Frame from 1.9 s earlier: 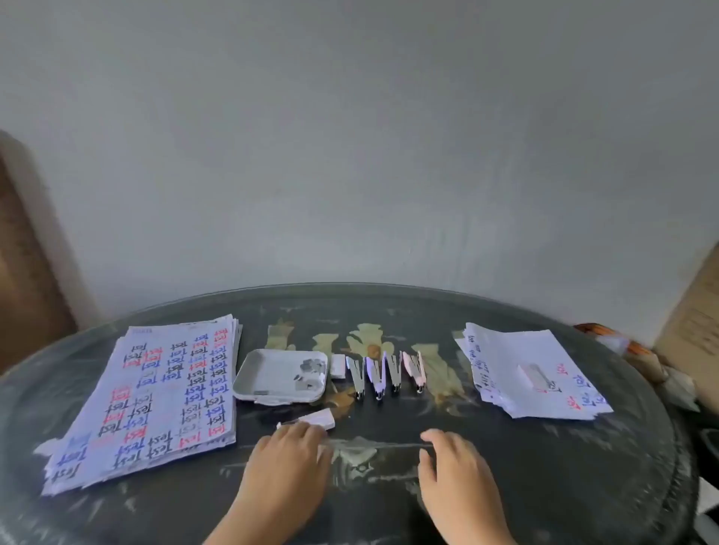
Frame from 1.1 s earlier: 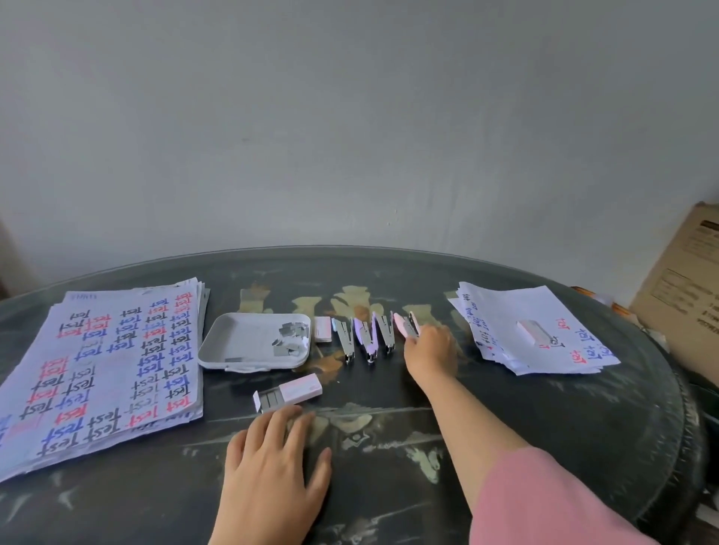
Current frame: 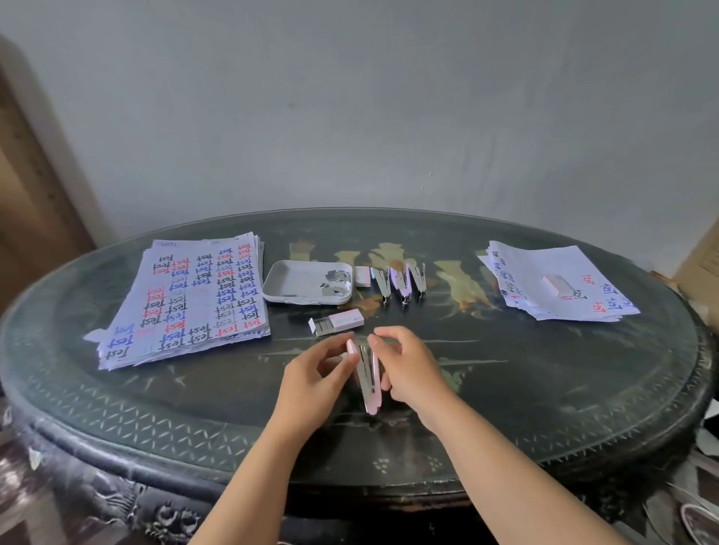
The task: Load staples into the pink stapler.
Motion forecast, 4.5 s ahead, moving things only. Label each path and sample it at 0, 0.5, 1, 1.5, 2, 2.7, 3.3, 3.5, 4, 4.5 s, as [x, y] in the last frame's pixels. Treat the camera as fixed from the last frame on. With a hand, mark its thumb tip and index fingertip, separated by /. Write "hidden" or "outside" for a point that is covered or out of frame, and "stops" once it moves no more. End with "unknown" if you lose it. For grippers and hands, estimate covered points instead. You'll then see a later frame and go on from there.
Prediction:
pink stapler: [367, 374] [367, 363] [366, 377] [374, 385] [355, 384] [355, 390] [354, 389] [350, 390] stops
left hand: [355, 357]/[355, 337] [349, 349]/[354, 336] [317, 389]/[324, 373] [357, 398]/[347, 383] [339, 395]/[340, 371] [335, 393]/[340, 380] stops
right hand: [371, 337]/[369, 335] [382, 342]/[376, 344] [421, 369]/[409, 359] [368, 359]/[396, 326] [365, 393]/[347, 372] [366, 396]/[361, 375] [382, 377]/[350, 377] [374, 379]/[339, 384] [365, 379]/[333, 388] [356, 391]/[365, 385]

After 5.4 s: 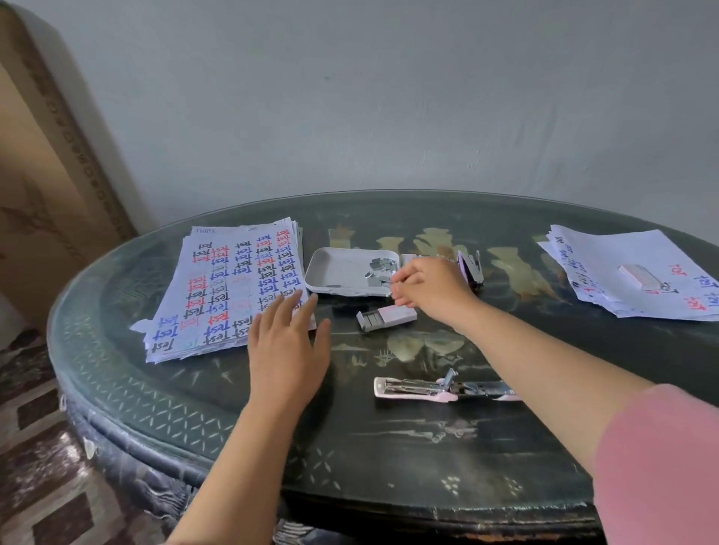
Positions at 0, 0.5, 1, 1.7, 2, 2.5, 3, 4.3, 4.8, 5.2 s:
pink stapler: [445, 389] [445, 389] [445, 389] [445, 389] [445, 389] [445, 389] [414, 395] stops
open staple box: [386, 318] [386, 318] [366, 320] [392, 321] stops
strip of staples: hidden hidden hidden hidden hidden [401, 344] [424, 388] [418, 393] stops
left hand: [324, 322]/[313, 296] [319, 323]/[305, 289] [320, 322]/[306, 289] [320, 324]/[306, 291] [321, 324]/[306, 292] [371, 361]/[370, 343] [394, 404]/[388, 388] stops
right hand: [396, 291]/[393, 288] [354, 279]/[357, 275] [363, 326]/[359, 317] [370, 323]/[364, 316] [366, 316]/[367, 317] [401, 339]/[396, 338] [423, 391]/[419, 383] [419, 394]/[408, 391] [422, 386]/[416, 390] [421, 380]/[416, 387]

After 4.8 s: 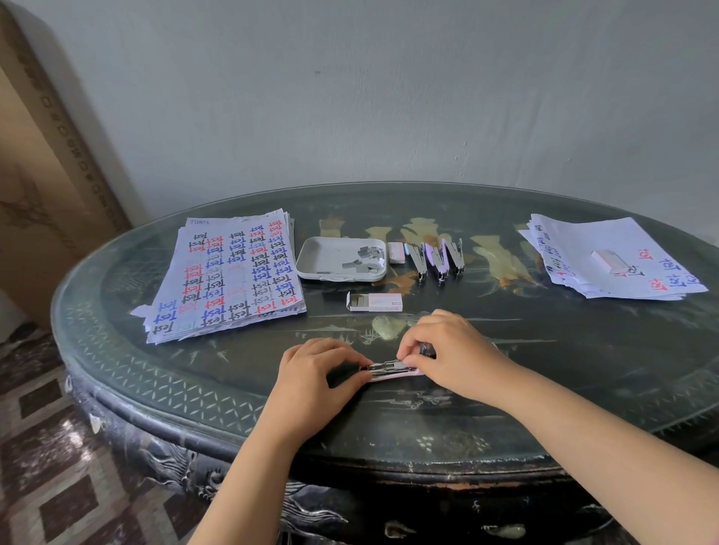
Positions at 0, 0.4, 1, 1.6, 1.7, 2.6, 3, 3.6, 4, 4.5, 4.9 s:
right hand: [401, 359]/[395, 363] [400, 354]/[396, 360] [408, 359]/[396, 370] [419, 360]/[415, 365] [412, 365]/[416, 364] [395, 364]/[387, 358] [406, 359]/[396, 357] [401, 364]/[395, 363] [401, 376]/[397, 364] [413, 358]/[416, 341] [413, 359]/[404, 345]

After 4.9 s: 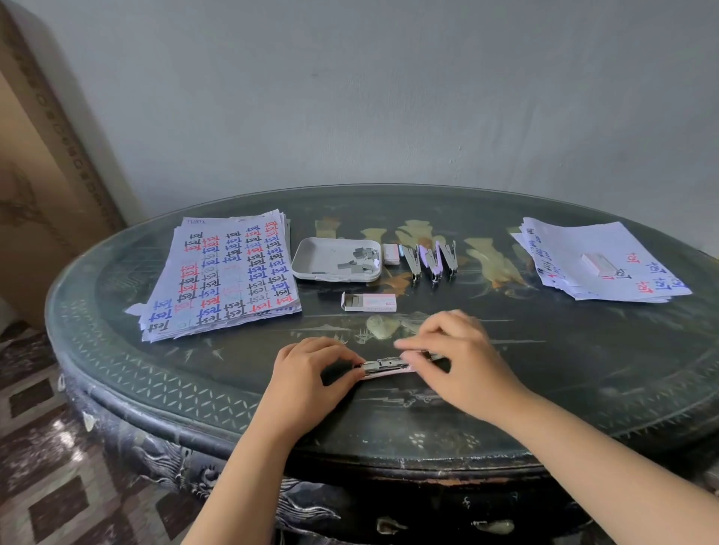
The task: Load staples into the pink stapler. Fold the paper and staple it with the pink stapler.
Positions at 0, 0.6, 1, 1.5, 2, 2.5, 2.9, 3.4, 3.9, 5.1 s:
pink stapler: [391, 366] [392, 363] [393, 372] [391, 376] [468, 356] [483, 357] stops
paper sheet with colored Test writing: [224, 272] [224, 272] [224, 272] [224, 272] [224, 272] [218, 270] [199, 275] [236, 295] [378, 443] [337, 375]
left hand: [364, 370]/[363, 362] [365, 371]/[364, 361] [377, 393]/[371, 347] [380, 404]/[370, 361] [345, 349]/[349, 339] [189, 283]/[153, 305] [138, 280]/[132, 282] [170, 310]/[172, 318] [260, 479]/[310, 437] [266, 383]/[252, 388]
right hand: [406, 357]/[397, 344] [391, 363]/[381, 342] [388, 404]/[379, 362] [381, 399]/[381, 372] [451, 366]/[459, 338] [276, 285]/[283, 290] [273, 277]/[287, 279] [294, 278]/[322, 255] [466, 436]/[432, 412] [408, 369]/[421, 380]

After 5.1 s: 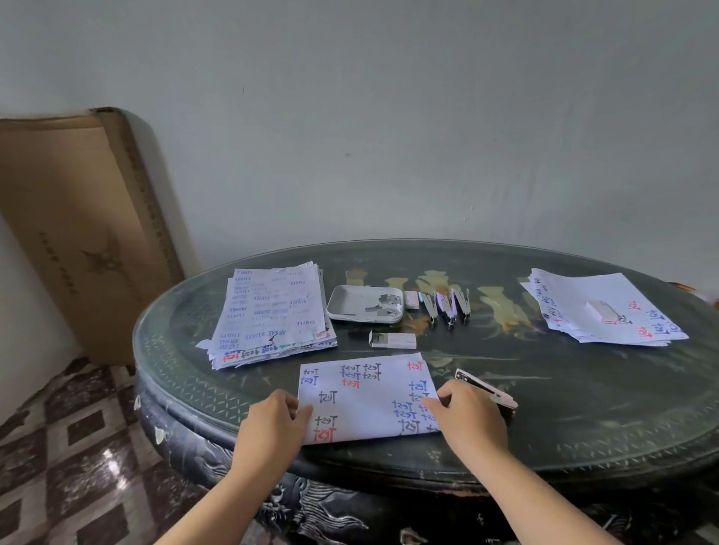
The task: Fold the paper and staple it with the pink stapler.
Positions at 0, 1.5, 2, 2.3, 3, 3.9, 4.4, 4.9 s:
pink stapler: [489, 390] [489, 390] [489, 390] [489, 390] [489, 390] [489, 390] [484, 385] [426, 349]
paper sheet with colored Test writing: [366, 397] [375, 390] [375, 397] [376, 397] [379, 397] [453, 390] [393, 428] [475, 499]
left hand: [309, 401]/[296, 406] [363, 427]/[349, 379] [334, 430]/[313, 384] [332, 438]/[313, 386] [334, 439]/[314, 387] [389, 383]/[390, 398] [326, 430]/[339, 418] [376, 488]/[390, 464]
right hand: [426, 395]/[437, 405] [382, 416]/[393, 383] [426, 412]/[440, 380] [421, 425]/[443, 420] [441, 421]/[468, 394] [510, 466]/[483, 421] [472, 396]/[490, 361] [433, 369]/[408, 368]

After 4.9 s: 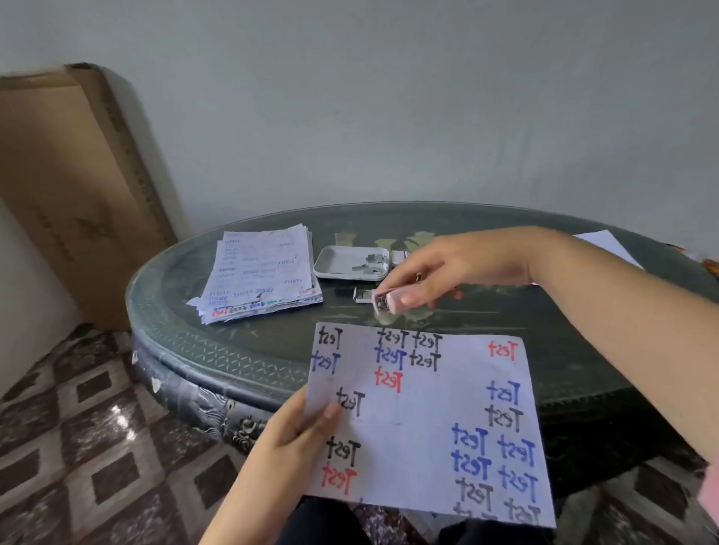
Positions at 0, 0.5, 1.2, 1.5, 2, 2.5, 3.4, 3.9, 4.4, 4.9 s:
pink stapler: [399, 297] [362, 305] [346, 329] [348, 332] [402, 331] [394, 327] [486, 277] [488, 278] [491, 324] [495, 360]
paper sheet with colored Test writing: [427, 418] [425, 427] [430, 436] [426, 439] [405, 428] [401, 420] [382, 358] [388, 358] [363, 370] [407, 364]
left hand: [341, 413]/[356, 394] [335, 416]/[351, 395] [340, 426]/[357, 396] [340, 420]/[358, 398] [316, 427]/[333, 397] [318, 427]/[333, 393] [306, 366]/[325, 343] [314, 365]/[331, 340] [295, 379]/[310, 363] [347, 352]/[354, 346]
right hand: [393, 306]/[372, 307] [350, 342]/[336, 320] [339, 363]/[333, 335] [338, 367]/[334, 342] [392, 369]/[400, 339] [384, 362]/[384, 338] [473, 318]/[471, 303] [470, 312]/[473, 302] [477, 325]/[474, 318] [500, 304]/[482, 331]

